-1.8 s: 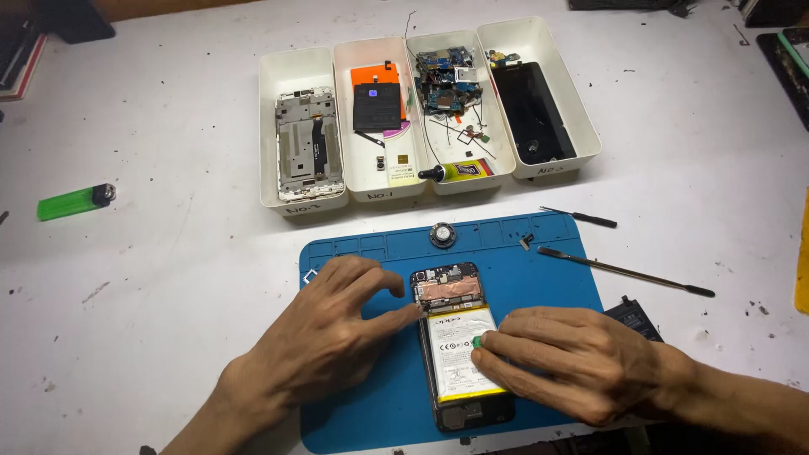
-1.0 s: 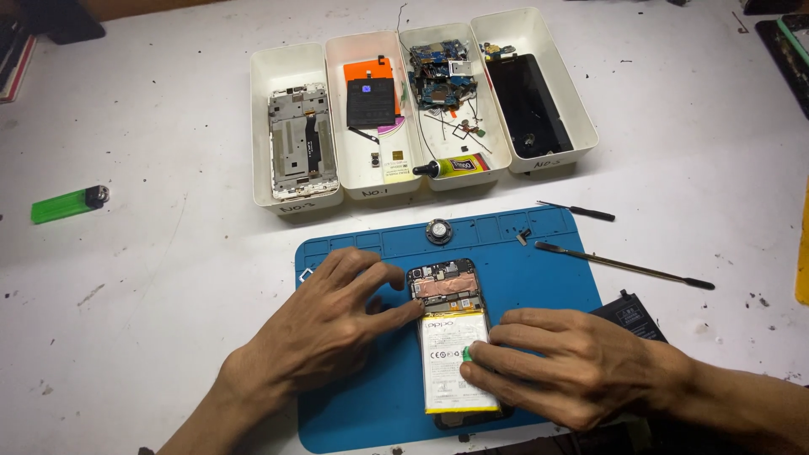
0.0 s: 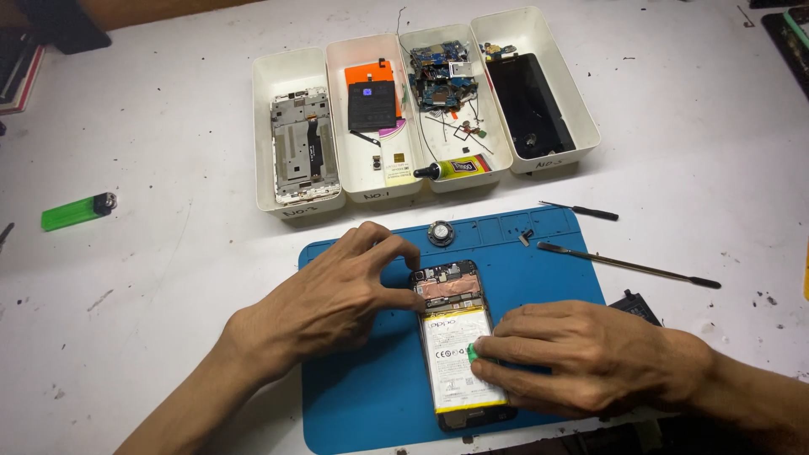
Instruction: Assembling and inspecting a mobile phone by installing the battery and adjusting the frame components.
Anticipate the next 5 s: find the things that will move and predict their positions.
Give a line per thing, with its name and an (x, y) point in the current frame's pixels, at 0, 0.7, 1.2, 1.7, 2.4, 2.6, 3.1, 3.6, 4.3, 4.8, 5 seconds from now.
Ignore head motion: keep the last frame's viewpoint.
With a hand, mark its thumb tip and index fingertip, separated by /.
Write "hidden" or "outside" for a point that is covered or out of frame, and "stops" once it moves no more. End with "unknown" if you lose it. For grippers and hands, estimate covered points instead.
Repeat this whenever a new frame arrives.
left hand: (382, 302)/(425, 302) (379, 314)/(430, 299) (380, 304)/(426, 303) (376, 304)/(434, 296) (394, 309)/(421, 309) (370, 307)/(431, 302) (380, 285)/(442, 306) (370, 307)/(434, 302) (383, 339)/(427, 309) (364, 339)/(422, 305) (361, 336)/(418, 307)

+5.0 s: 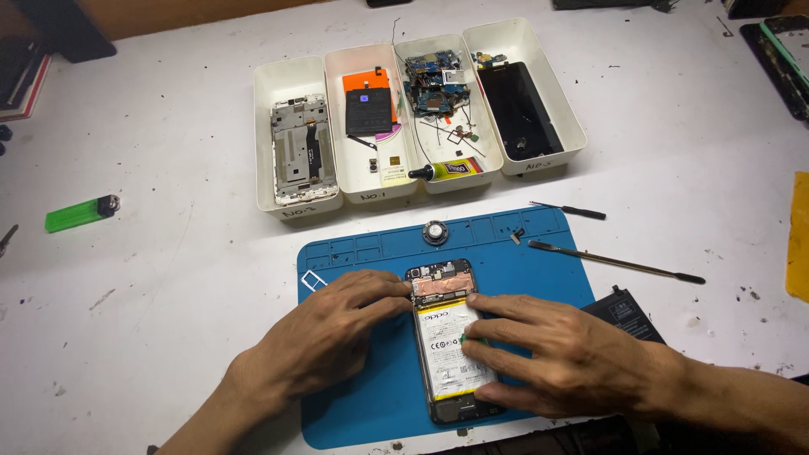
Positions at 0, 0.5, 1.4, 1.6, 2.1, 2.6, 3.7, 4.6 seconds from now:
opened black smartphone: (455, 343) (455, 343) (455, 343) (455, 343) (455, 343) (458, 341) (448, 302) (448, 304)
white OPPO battery with yellow edges and green tab: (456, 350) (455, 348) (458, 348) (459, 347) (458, 349) (458, 348) (452, 317) (452, 321)
left hand: (358, 333)/(413, 304) (368, 329)/(417, 306) (426, 350)/(447, 333) (421, 355)/(448, 321) (442, 338)/(412, 249) (454, 355)/(411, 282) (445, 299)/(453, 257) (444, 283)/(453, 256)
right hand: (482, 398)/(467, 353) (478, 382)/(463, 354) (505, 325)/(475, 305) (503, 321)/(471, 303) (479, 340)/(454, 244) (479, 348)/(459, 260) (466, 285)/(437, 265) (462, 273)/(444, 273)

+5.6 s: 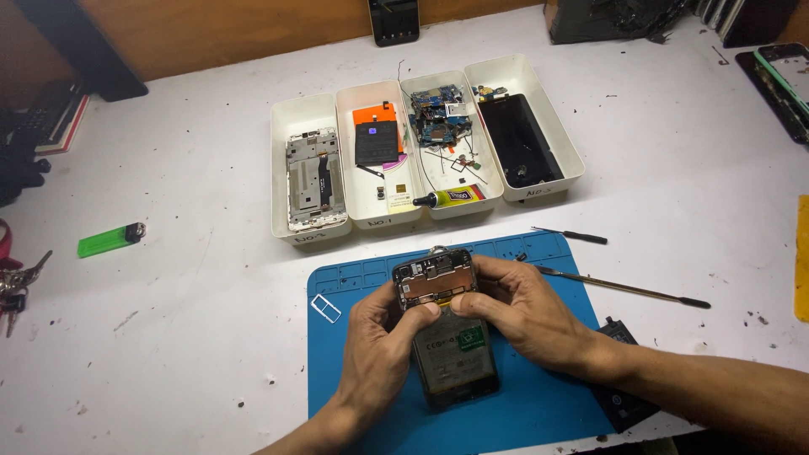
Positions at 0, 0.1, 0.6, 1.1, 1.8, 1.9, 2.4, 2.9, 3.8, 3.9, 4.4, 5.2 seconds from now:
opened black smartphone: (446, 330) (446, 330) (450, 332) (450, 331) (450, 334) (451, 334) (448, 318) (446, 319) (448, 304) (450, 304) (437, 294) (434, 285)
white OPPO battery with yellow edges and green tab: (451, 346) (451, 347) (455, 348) (454, 348) (456, 351) (456, 350) (453, 336) (450, 336) (452, 317) (454, 317) (440, 304) (436, 296)
left hand: (433, 305)/(446, 288) (431, 306)/(444, 289) (440, 308)/(452, 288) (430, 313)/(453, 294) (439, 315)/(456, 291) (436, 314)/(455, 297) (432, 302)/(449, 275) (437, 314)/(446, 280) (428, 307)/(442, 277) (429, 309)/(443, 276) (411, 291)/(424, 264) (407, 288)/(422, 259)
right hand: (454, 300)/(434, 292) (453, 300)/(435, 292) (453, 304)/(433, 284) (456, 306)/(432, 280) (453, 306)/(433, 286) (453, 308)/(433, 289) (461, 301)/(434, 276) (472, 303)/(458, 297) (476, 286)/(464, 280) (478, 284)/(458, 277) (469, 305)/(467, 310) (462, 326)/(453, 321)

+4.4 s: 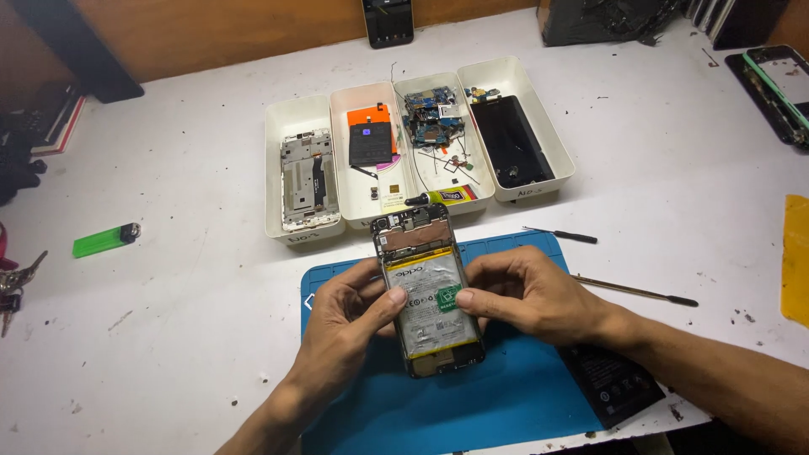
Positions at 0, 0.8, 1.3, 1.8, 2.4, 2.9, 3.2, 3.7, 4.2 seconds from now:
white OPPO battery with yellow edges and green tab: (431, 302) (428, 294) (427, 285) (428, 285) (434, 294) (434, 291) (432, 293) (434, 304) (431, 309)
left hand: (402, 290)/(416, 263) (398, 286)/(413, 258) (434, 321)/(411, 254) (434, 323)/(415, 256) (430, 314)/(426, 271) (428, 307)/(429, 268) (417, 301)/(427, 272) (407, 290)/(431, 275) (400, 280)/(392, 307)
right hand: (460, 303)/(458, 308) (453, 323)/(444, 319) (448, 332)/(438, 309) (447, 327)/(433, 307) (445, 325)/(421, 295) (448, 321)/(426, 292) (450, 321)/(426, 294) (449, 332)/(422, 313) (444, 337)/(417, 317)

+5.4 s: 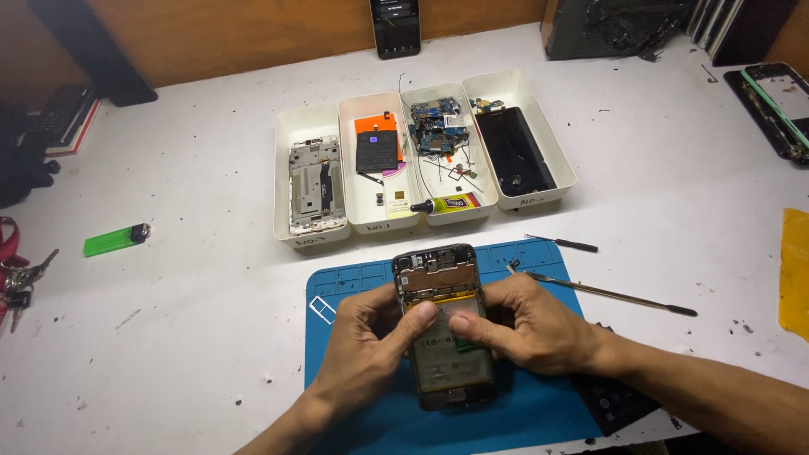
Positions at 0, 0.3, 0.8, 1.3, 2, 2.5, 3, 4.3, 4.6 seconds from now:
opened black smartphone: (445, 329) (446, 327) (452, 341) (452, 341) (458, 342) (458, 340) (459, 340) (448, 323) (435, 313)
white OPPO battery with yellow edges and green tab: (449, 343) (450, 339) (454, 356) (454, 356) (461, 355) (460, 355) (463, 356) (450, 338) (439, 326)
left hand: (433, 308)/(447, 289) (433, 307)/(446, 287) (440, 319)/(456, 300) (437, 319)/(455, 300) (448, 321)/(460, 300) (449, 325)/(461, 298) (452, 324)/(462, 302) (435, 315)/(454, 294) (418, 302)/(436, 296)
right hand: (452, 323)/(439, 332) (454, 319)/(446, 334) (456, 322)/(501, 347) (459, 315)/(496, 347) (470, 303)/(453, 318) (462, 313)/(433, 302) (464, 308)/(450, 315) (462, 314)/(432, 288) (461, 318)/(438, 305)

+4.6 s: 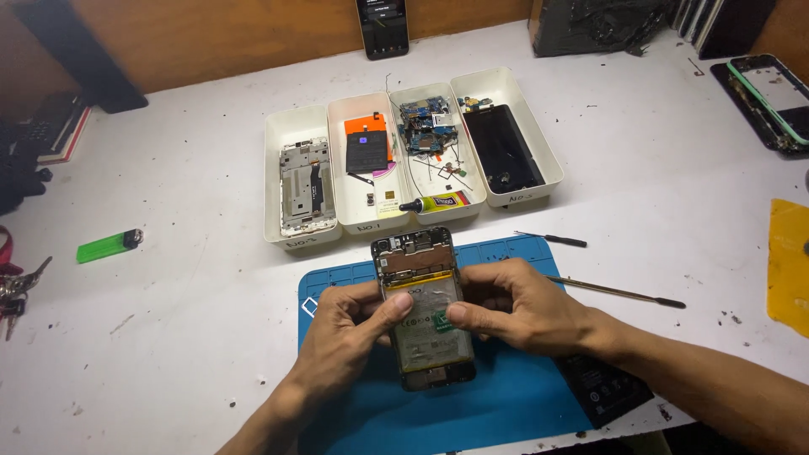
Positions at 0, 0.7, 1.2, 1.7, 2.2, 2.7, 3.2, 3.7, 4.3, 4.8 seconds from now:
opened black smartphone: (425, 310) (427, 295) (428, 278) (431, 280) (435, 320) (445, 373) (461, 356) (459, 357) (449, 321) (329, 279)
white OPPO battery with yellow edges and green tab: (429, 322) (429, 307) (429, 289) (432, 290) (440, 326) (467, 374) (472, 351) (462, 348) hidden hidden
left hand: (407, 300)/(426, 293) (434, 326)/(443, 301) (437, 333)/(445, 303) (420, 312)/(440, 292) (403, 356)/(415, 253) (429, 381)/(433, 357) (447, 377)/(456, 363) (442, 364)/(448, 357) (421, 311)/(431, 318) (306, 248)/(330, 236)
right hand: (449, 314)/(428, 302) (446, 301)/(431, 297) (444, 322)/(426, 296) (449, 332)/(427, 303) (465, 337)/(444, 339) (476, 359)/(457, 326) (518, 357)/(488, 348) (482, 363)/(467, 349) (471, 329)/(476, 352) (415, 297)/(401, 299)

